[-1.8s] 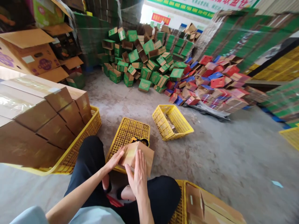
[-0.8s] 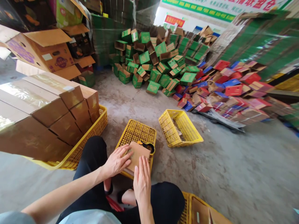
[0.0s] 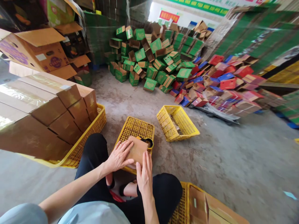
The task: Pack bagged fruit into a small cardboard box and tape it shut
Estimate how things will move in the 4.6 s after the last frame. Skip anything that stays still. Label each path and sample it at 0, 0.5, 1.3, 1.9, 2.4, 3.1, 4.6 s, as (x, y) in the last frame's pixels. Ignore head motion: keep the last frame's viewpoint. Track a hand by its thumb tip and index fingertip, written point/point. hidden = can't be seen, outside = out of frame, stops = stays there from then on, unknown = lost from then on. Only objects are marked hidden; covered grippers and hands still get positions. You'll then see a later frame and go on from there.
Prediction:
left hand: (133, 162)/(134, 143) (130, 166)/(135, 150) (130, 166)/(134, 148) (135, 170)/(140, 153) (135, 172)/(142, 153) (137, 168)/(143, 153) (118, 150)/(116, 140)
right hand: (137, 163)/(145, 152) (134, 165)/(141, 153) (133, 164)/(135, 151) (139, 167)/(144, 156) (142, 167)/(143, 158) (147, 170)/(143, 160) unknown

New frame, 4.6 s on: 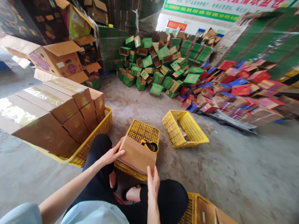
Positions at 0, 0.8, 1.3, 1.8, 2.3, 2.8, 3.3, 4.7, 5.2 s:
small taped cardboard box: (137, 156) (136, 161) stops
left hand: (122, 151)/(121, 142) (122, 159)/(122, 150) (121, 159)/(122, 150) (121, 164)/(122, 153) (140, 179)/(143, 164) (137, 179)/(143, 163) (143, 185)/(149, 168) (120, 166)/(125, 153) (123, 168)/(124, 154)

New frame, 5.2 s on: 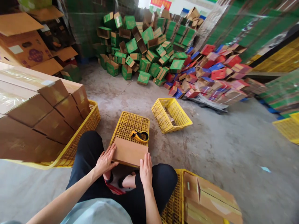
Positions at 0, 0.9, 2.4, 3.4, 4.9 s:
left hand: (117, 160)/(116, 147) (120, 143)/(127, 144) (133, 152)/(134, 142) (131, 136)/(134, 133) (125, 134)/(132, 135)
right hand: (141, 160)/(145, 154) (123, 160)/(131, 146) (138, 143)/(144, 137) unknown

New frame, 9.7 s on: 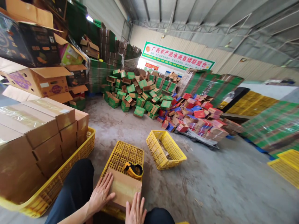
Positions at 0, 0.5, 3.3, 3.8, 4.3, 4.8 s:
small taped cardboard box: (122, 190) (120, 190) (126, 178) (124, 179) (124, 183) (121, 189)
left hand: (114, 191)/(115, 176) (112, 197)/(118, 187) (115, 185)/(121, 176) (110, 183)/(114, 172) (116, 185)/(121, 177) (109, 183)/(112, 173)
right hand: (128, 200)/(134, 192) (124, 203)/(125, 193) unknown

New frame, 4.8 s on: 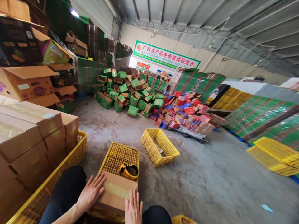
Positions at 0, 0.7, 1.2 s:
left hand: (103, 187)/(106, 177) (108, 190)/(112, 181) (103, 189)/(105, 177)
right hand: (126, 198)/(130, 190) (117, 191)/(119, 183) (123, 198)/(129, 189)

